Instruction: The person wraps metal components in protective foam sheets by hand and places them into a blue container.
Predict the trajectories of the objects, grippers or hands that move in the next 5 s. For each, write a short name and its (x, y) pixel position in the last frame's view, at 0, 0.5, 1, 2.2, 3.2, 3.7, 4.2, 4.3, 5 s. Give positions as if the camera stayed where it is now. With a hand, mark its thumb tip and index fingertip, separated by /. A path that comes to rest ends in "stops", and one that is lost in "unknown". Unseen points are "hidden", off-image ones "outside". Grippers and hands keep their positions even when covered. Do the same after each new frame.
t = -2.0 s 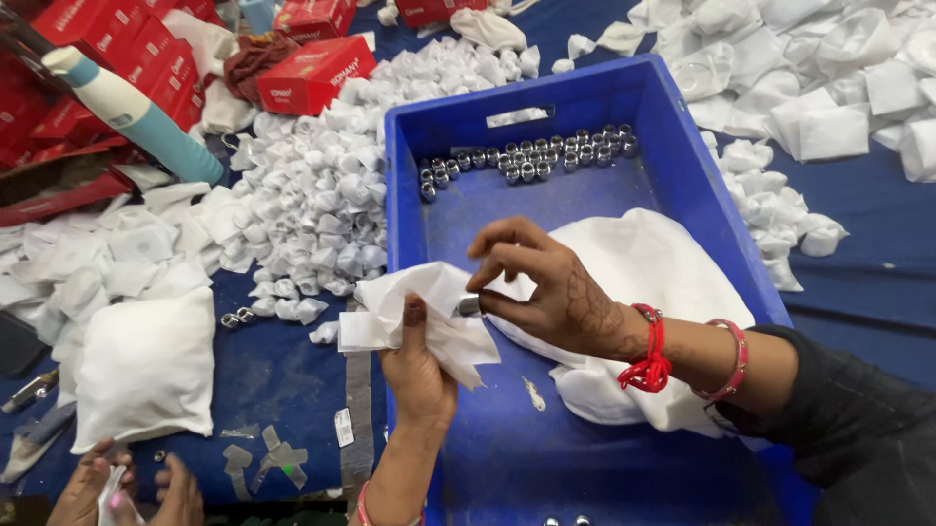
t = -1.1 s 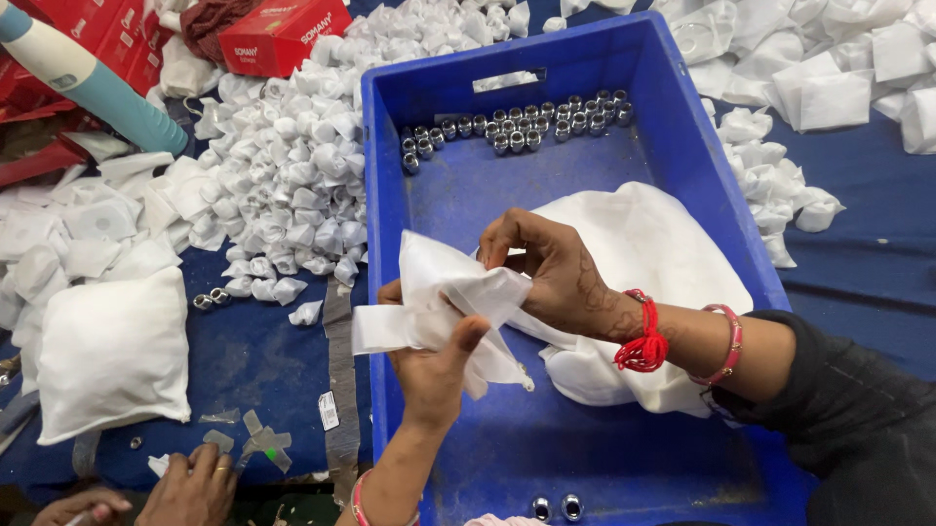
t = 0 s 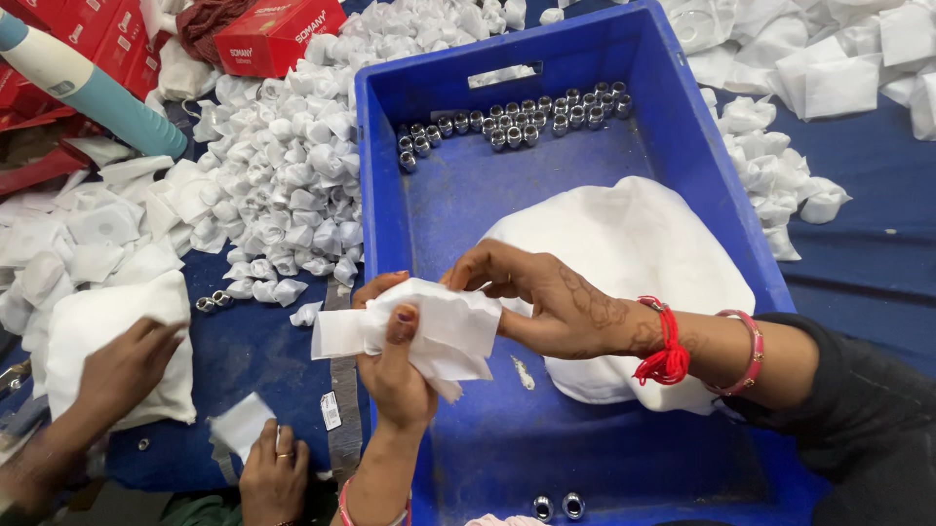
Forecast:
bunch of white foam sheets: (398, 339) (438, 354) (431, 355) (459, 365) (471, 371) (495, 383) (442, 358) (432, 353) (445, 366)
white foam pouch: (453, 314) (458, 312) (433, 322) (474, 285) hidden hidden hidden hidden hidden
white foam pouch: hidden hidden hidden hidden (417, 331) (480, 266) (468, 288) (464, 291) (478, 304)
left hand: (405, 312)/(401, 283) (438, 329)/(436, 291) (428, 327)/(427, 303) (485, 341)/(465, 309) (478, 323)/(467, 311) (502, 337)/(499, 321) (435, 315)/(441, 292) (409, 301)/(420, 302) (446, 319)/(454, 310)
right hand: (477, 313)/(452, 282) (478, 315)/(456, 307) (480, 335)/(445, 319) (476, 329)/(460, 281) (415, 355)/(389, 319) (496, 236)/(485, 228) (502, 288)/(520, 275) (501, 296)/(509, 280) (495, 275)/(503, 283)

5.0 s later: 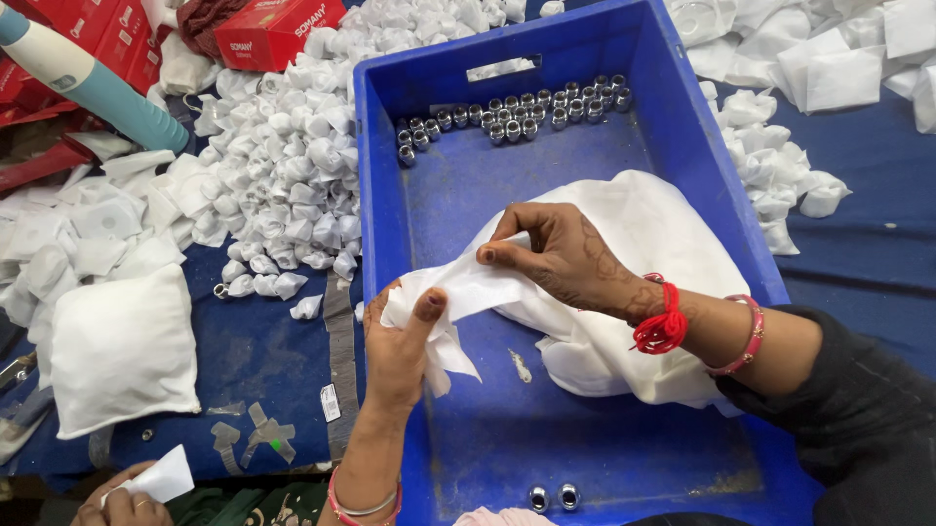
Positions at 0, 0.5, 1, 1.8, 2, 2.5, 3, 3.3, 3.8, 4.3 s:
bunch of white foam sheets: (436, 343) (471, 357) (420, 334) (397, 321) (406, 324) (432, 329) (446, 340) (464, 345) (474, 352) (466, 345)
white foam pouch: (468, 283) (448, 291) (378, 268) (341, 259) (348, 260) (388, 256) (421, 266) (432, 272) (494, 275) (473, 292)
chrome metal fitting: (407, 155) (407, 155) (407, 155) (413, 154) (459, 199) (479, 266) (488, 260) hidden hidden hidden
left hand: (436, 297)/(445, 291) (468, 306)/(467, 293) (359, 288)/(377, 269) (329, 275)/(358, 270) (334, 279)/(354, 273) (383, 271)/(396, 258) (421, 289)/(420, 279) (459, 298)/(452, 282) (498, 315)/(489, 293) (441, 292)/(444, 268)
right hand: (484, 255)/(492, 263) (487, 250)/(512, 270) (479, 179)/(483, 179) (411, 165)/(413, 145) (458, 183)/(437, 190) (493, 262)/(472, 248) (486, 260)/(493, 247) (479, 269)/(499, 250) (492, 285)/(499, 257) (484, 299)/(486, 272)

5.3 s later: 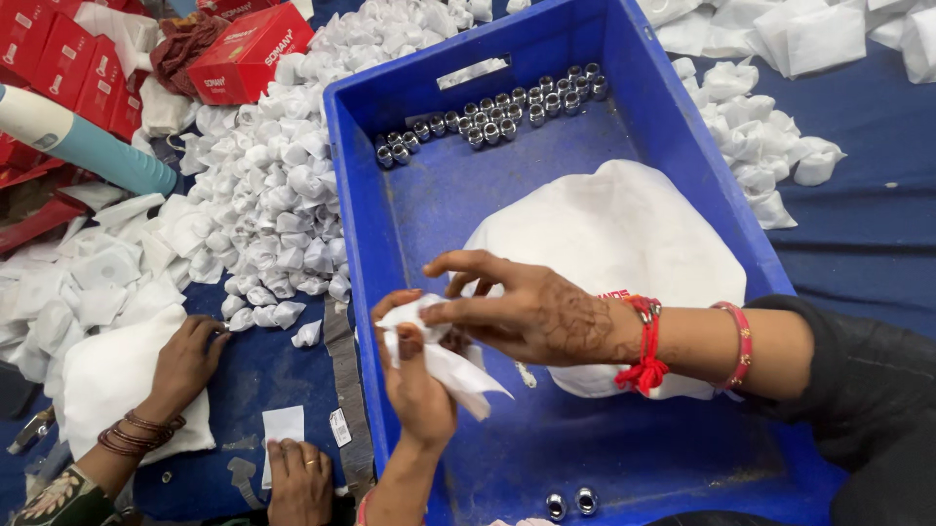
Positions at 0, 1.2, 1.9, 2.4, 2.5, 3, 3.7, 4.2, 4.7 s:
bunch of white foam sheets: (456, 373) (496, 384) (421, 377) (452, 351) (463, 355) (455, 365) (455, 360) (450, 329) (371, 317)
white foam pouch: (417, 314) (456, 329) hidden hidden hidden hidden hidden hidden hidden
white foam pouch: hidden hidden hidden hidden hidden (463, 265) (470, 303) (472, 223) hidden
left hand: (399, 334)/(414, 300) (493, 335)/(476, 290) (360, 343)/(374, 313) (437, 315)/(417, 293) (437, 317)/(430, 295) (447, 318)/(442, 297) (422, 297)/(437, 309) (438, 278)/(441, 264) (300, 300)/(312, 291)
right hand: (460, 338)/(434, 318) (476, 332)/(439, 329) (364, 281)/(310, 235) (465, 345)/(465, 326) (474, 332)/(470, 315) (493, 228)/(484, 208) (486, 294)/(478, 260) (505, 197)/(513, 198) (501, 230)/(493, 228)

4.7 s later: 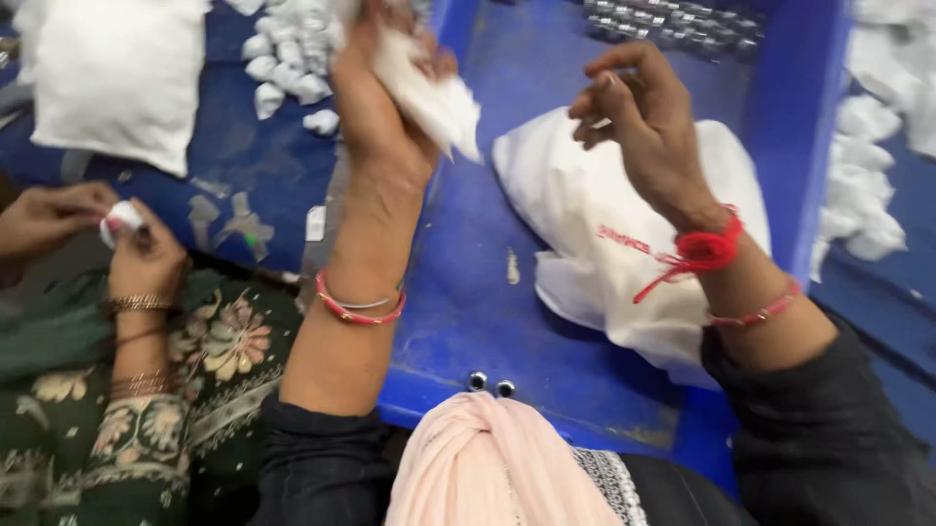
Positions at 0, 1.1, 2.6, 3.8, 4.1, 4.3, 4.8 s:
bunch of white foam sheets: (424, 91) hidden (537, 38) (540, 96) (495, 71) (479, 54) (502, 62)
white foam pouch: hidden hidden outside (580, 14) outside outside outside
left hand: (367, 23)/(384, 19) (319, 95)/(304, 75) (621, 42)/(607, 18) (555, 21)/(531, 7) outside outside outside
right hand: (607, 77)/(597, 73) (511, 215)/(501, 201) (754, 9)/(780, 7) (645, 55)/(639, 60) (629, 15)/(630, 5) (628, 10)/outside outside

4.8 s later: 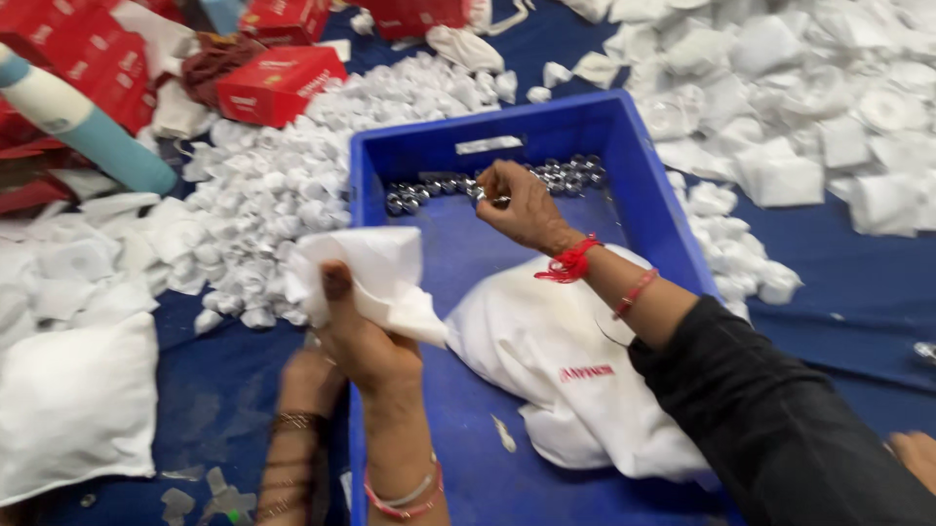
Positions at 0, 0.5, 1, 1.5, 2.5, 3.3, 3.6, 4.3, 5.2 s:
bunch of white foam sheets: (402, 314) (459, 385) (474, 400) (524, 442) (457, 383) (460, 412) (480, 404) (485, 413) (483, 414)
white foam pouch: (358, 267) (438, 326) (485, 338) (517, 358) (517, 373) (485, 381) (498, 376) (509, 386) (501, 388)
chrome metal fitting: (494, 196) (536, 341) (551, 360) hidden hidden hidden hidden hidden hidden
left hand: (329, 271)/(354, 248) (420, 318)/(417, 300) (477, 345)/(464, 332) (548, 374)/(534, 342) (492, 372)/(479, 343) (475, 402)/(478, 372) (490, 406)/(493, 370) (503, 411)/(504, 382) (503, 421)/(495, 380)
right hand: (480, 201)/(490, 191) (556, 337)/(529, 316) (551, 354)/(559, 340) (542, 369)/(564, 312) (529, 376)/(512, 356) (517, 384)/(504, 372) (521, 382)/(509, 367) (528, 376)/(540, 362) (518, 391)/(499, 355)

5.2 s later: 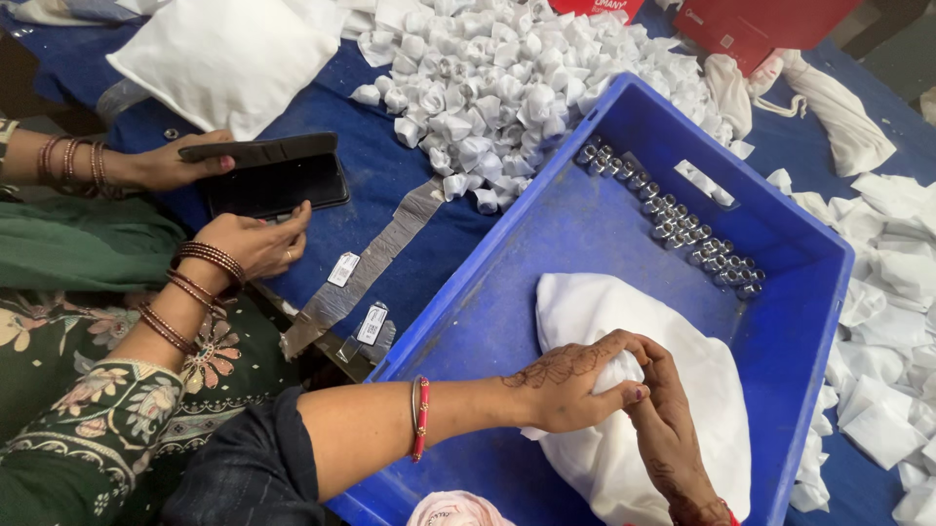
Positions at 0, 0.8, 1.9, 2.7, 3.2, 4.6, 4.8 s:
bunch of white foam sheets: (614, 374) (618, 376) (628, 446) (620, 384) (600, 328) (576, 375) (578, 373)
white foam pouch: (630, 368) (634, 370) (676, 367) hidden hidden hidden hidden
white foam pouch: hidden hidden hidden hidden hidden (626, 323) (627, 346)
left hand: (639, 395)/(642, 360) (644, 399)/(644, 359) (642, 480)/(647, 446) (643, 401)/(636, 383) (641, 336)/(627, 324) (628, 326)/(625, 324) (632, 331)/(624, 331)
right hand: (630, 382)/(629, 342) (637, 390)/(633, 342) (676, 370)/(665, 344) (695, 256)/(701, 201) (615, 365)/(621, 353) (671, 336)/(673, 338) (639, 359)/(656, 334)

